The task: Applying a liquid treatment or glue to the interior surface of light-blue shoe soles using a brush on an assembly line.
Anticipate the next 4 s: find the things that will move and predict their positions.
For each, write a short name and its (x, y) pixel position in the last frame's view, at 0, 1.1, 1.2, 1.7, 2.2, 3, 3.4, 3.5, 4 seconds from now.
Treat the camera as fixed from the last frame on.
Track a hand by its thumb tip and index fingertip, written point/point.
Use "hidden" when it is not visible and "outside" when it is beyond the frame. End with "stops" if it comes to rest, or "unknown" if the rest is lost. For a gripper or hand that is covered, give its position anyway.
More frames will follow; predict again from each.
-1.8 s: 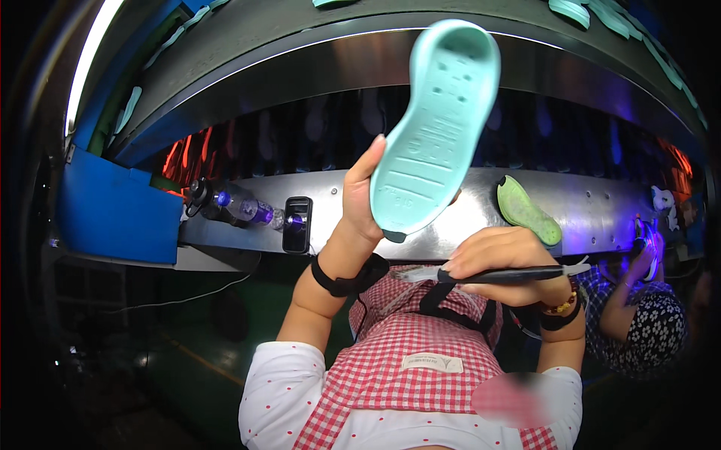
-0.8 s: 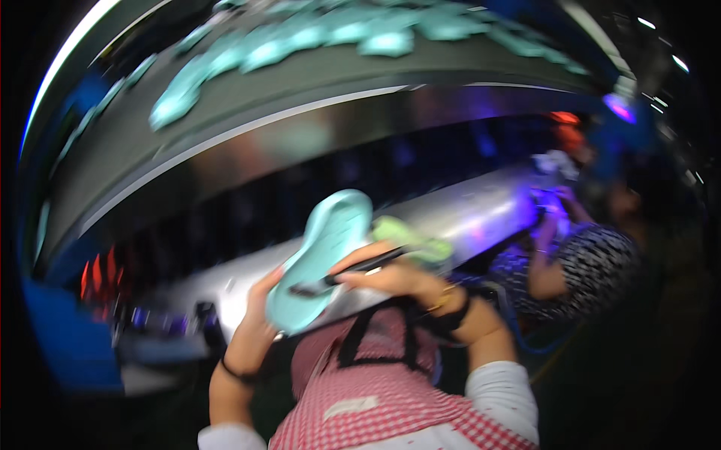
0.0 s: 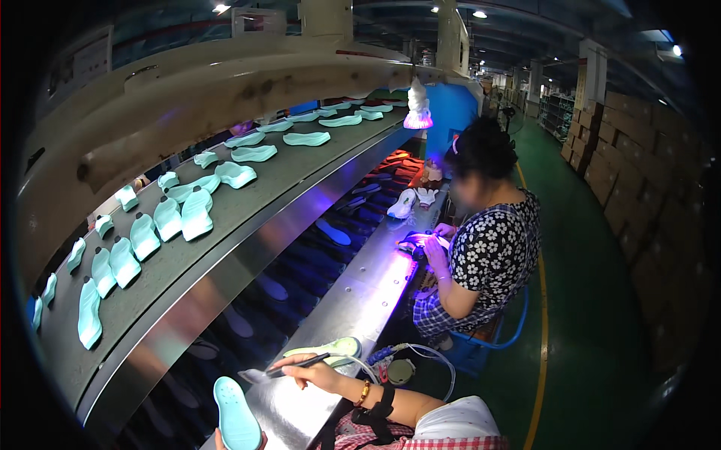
black-handled glue brush: (287, 368) (303, 359) (309, 361) (293, 379) (302, 370) (281, 403) (275, 409) (274, 405) (274, 393)
light-blue shoe sole: (89, 313) (89, 313) (89, 313) (76, 337) (88, 394) (264, 416) stops
right hand: (284, 372)/(274, 368) (307, 353)/(302, 351) (308, 356)/(303, 354) (300, 381)/(292, 374) (300, 374)/(293, 370) (274, 413)/(264, 408) (270, 420)/(262, 415) (270, 415)/(262, 411) (268, 402)/(262, 398)

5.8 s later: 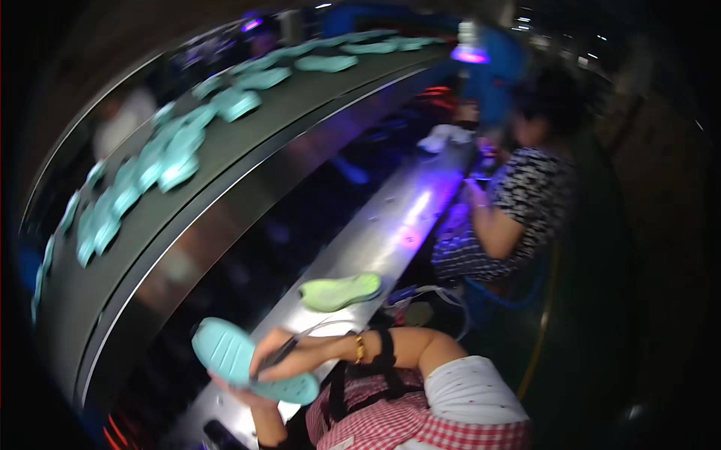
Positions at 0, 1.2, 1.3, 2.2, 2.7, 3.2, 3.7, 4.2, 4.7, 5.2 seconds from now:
black-handled glue brush: (274, 358) (297, 363) (286, 345) (280, 360) (312, 376) (325, 361) (292, 358) (288, 365) (305, 390) (268, 359)
light-blue shoe sole: (252, 362) (236, 355) (232, 357) (202, 334) (265, 347) (266, 373) (239, 374) (243, 375) (206, 376) (194, 352)
left hand: (212, 372)/(225, 338) (198, 378)/(217, 330) (194, 379)/(211, 328) (197, 390)/(218, 341) (231, 368)/(261, 353) (226, 382)/(256, 371) (195, 375)/(229, 336) (199, 386)/(225, 339) (170, 394)/(194, 345) (187, 395)/(200, 345)
right hand: (274, 381)/(259, 375) (299, 377)/(283, 373) (289, 363)/(274, 356) (285, 361)/(273, 356) (323, 390)/(303, 386) (333, 370)/(316, 371) (295, 367)/(282, 359) (288, 376)/(274, 370) (307, 395)/(286, 393) (275, 359)/(262, 357)

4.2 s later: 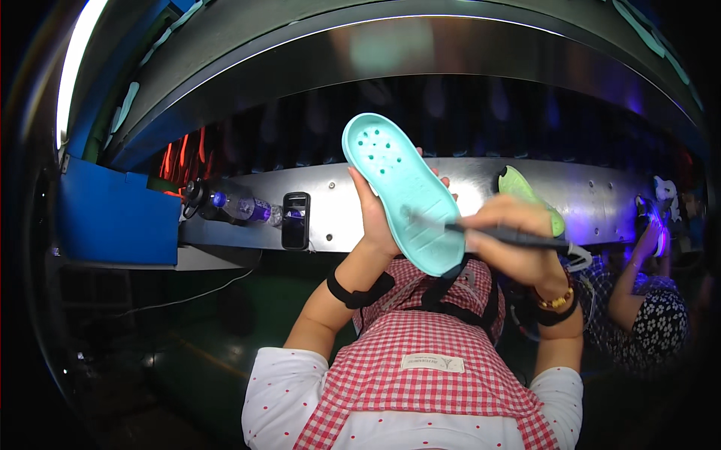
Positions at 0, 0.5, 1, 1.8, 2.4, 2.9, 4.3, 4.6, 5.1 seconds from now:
black-handled glue brush: (487, 232) (481, 269) (478, 210) (474, 264) (502, 269) (488, 203) (507, 197) (524, 200) (535, 198)
light-blue shoe sole: (404, 195) (378, 170) (403, 138) (424, 127) (447, 215) (449, 191) (135, 97) stops
left hand: (347, 169)/(421, 151) (311, 156)/(400, 129) (343, 171)/(413, 135) (364, 135)/(423, 124) (427, 195)/(442, 203) (407, 187)/(438, 190) outside outside outside
right hand: (473, 241)/(469, 223) (473, 274)/(463, 256) (487, 216)/(474, 203) (467, 279)/(460, 265) (499, 269)/(480, 264) (485, 210)/(477, 195) (510, 198)/(502, 187) (529, 201)/(521, 194) (539, 199)/(532, 192)

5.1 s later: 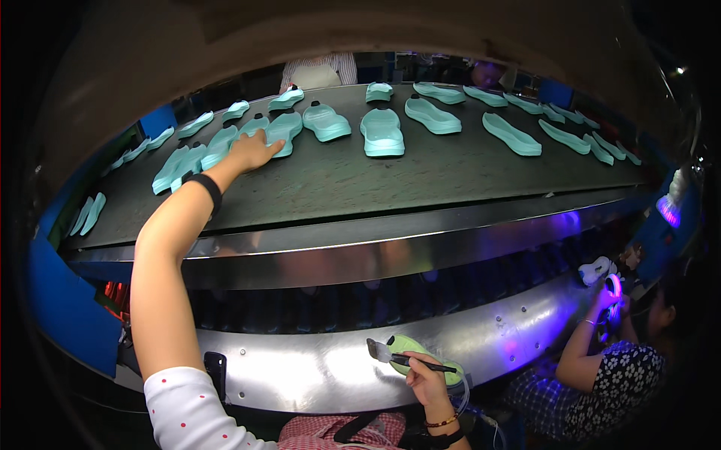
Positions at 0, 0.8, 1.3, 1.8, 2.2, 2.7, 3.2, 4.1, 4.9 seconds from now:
black-handled glue brush: (410, 360) (419, 366) (402, 362) (322, 340) (308, 351) (236, 391) (188, 344) (143, 372) (149, 368)
light-blue shoe sole: (169, 169) (169, 169) (163, 164) (184, 172) (124, 269) (195, 394) (186, 373) (126, 340) (99, 312)
light-blue shoe sole: (189, 165) (189, 165) (182, 173) (305, 153) stops
light-blue shoe sole: (252, 128) (355, 134) (355, 134) (355, 134) (355, 134) (355, 134) (355, 134) hidden hidden
light-blue shoe sole: (282, 133) (397, 137) (397, 137) (397, 137) (397, 137) (397, 137) (397, 137) hidden hidden
left hand: (285, 144)/(261, 143) (288, 126)/(283, 112) (181, 178)/(178, 166) (219, 192)/(220, 177) (122, 274)/(131, 263) (173, 389)/(226, 398) (174, 346)/(204, 342) (121, 326)/(151, 315) (96, 312)/(131, 297)
right hand: (413, 361)/(407, 355) (425, 366)/(419, 358) (406, 362)/(401, 356) (319, 343)/(318, 332) (303, 355)/(306, 340) (239, 398)/(238, 378) (181, 346)/(182, 337) (143, 390)/(136, 374) (149, 377)/(147, 363)

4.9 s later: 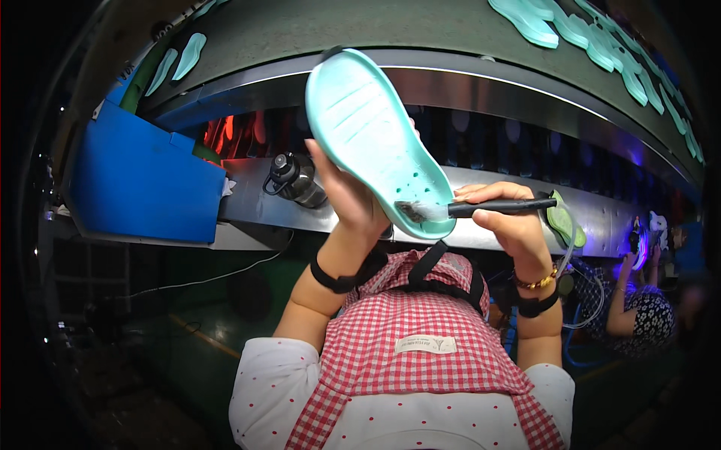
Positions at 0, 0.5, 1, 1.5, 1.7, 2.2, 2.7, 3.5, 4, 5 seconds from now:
black-handled glue brush: (475, 208) (481, 258) (494, 256) (485, 232) (458, 209) (451, 263) (464, 251) (461, 214) (457, 231) (490, 248)
light-blue shoe sole: (377, 144) (446, 159) (440, 203) (399, 199) (414, 206) (394, 192) (376, 165) (387, 124) (402, 106) (427, 207)
left hand: (310, 150)/(391, 120) (399, 161)/(435, 162) (405, 189)/(429, 195) (352, 151)/(423, 150) (358, 155)/(429, 151) (330, 157)/(404, 132) (301, 145)/(379, 114) (337, 148)/(398, 125) (343, 129)/(400, 114) (409, 186)/(425, 197)
right hand: (474, 220)/(467, 202) (470, 265)/(461, 245) (489, 261)/(477, 250) (479, 246)/(477, 228) (453, 217)/(452, 201) (436, 251)/(430, 234) (457, 256)/(454, 238) (450, 230)/(446, 209) (448, 250)/(445, 234) (490, 258)/(478, 246)

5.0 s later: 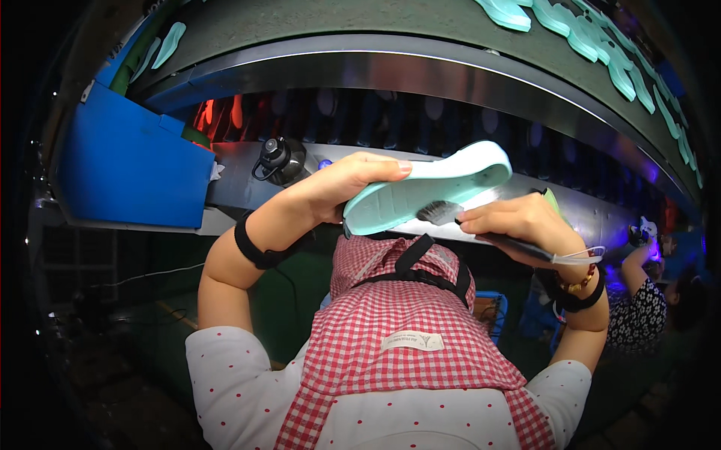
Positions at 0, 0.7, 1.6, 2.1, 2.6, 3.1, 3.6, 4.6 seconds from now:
black-handled glue brush: (490, 233) (518, 202) (536, 223) (540, 196) (487, 190) (454, 188) (468, 216) (488, 232)
light-blue shoe sole: (428, 189) (352, 107) (185, 26) stops
light-blue shoe sole: (505, 12) (505, 12) outside (415, 59) (420, 181) (436, 188) (428, 190) (395, 135)
left hand: (410, 168)/(424, 180) (294, 117)/(346, 101) (498, 28)/(480, 12) (387, 116)/(397, 94) (358, 147)/(431, 144) (393, 155)/(441, 155) (377, 151)/(441, 148) (304, 132)/(399, 100)
right hand: (489, 243)/(478, 231) (525, 216)/(518, 191) (533, 230)/(538, 212) (543, 206)/(543, 185) (484, 195)/(481, 178) (444, 186)/(446, 172) (452, 222)/(448, 204) (479, 245)/(475, 225)

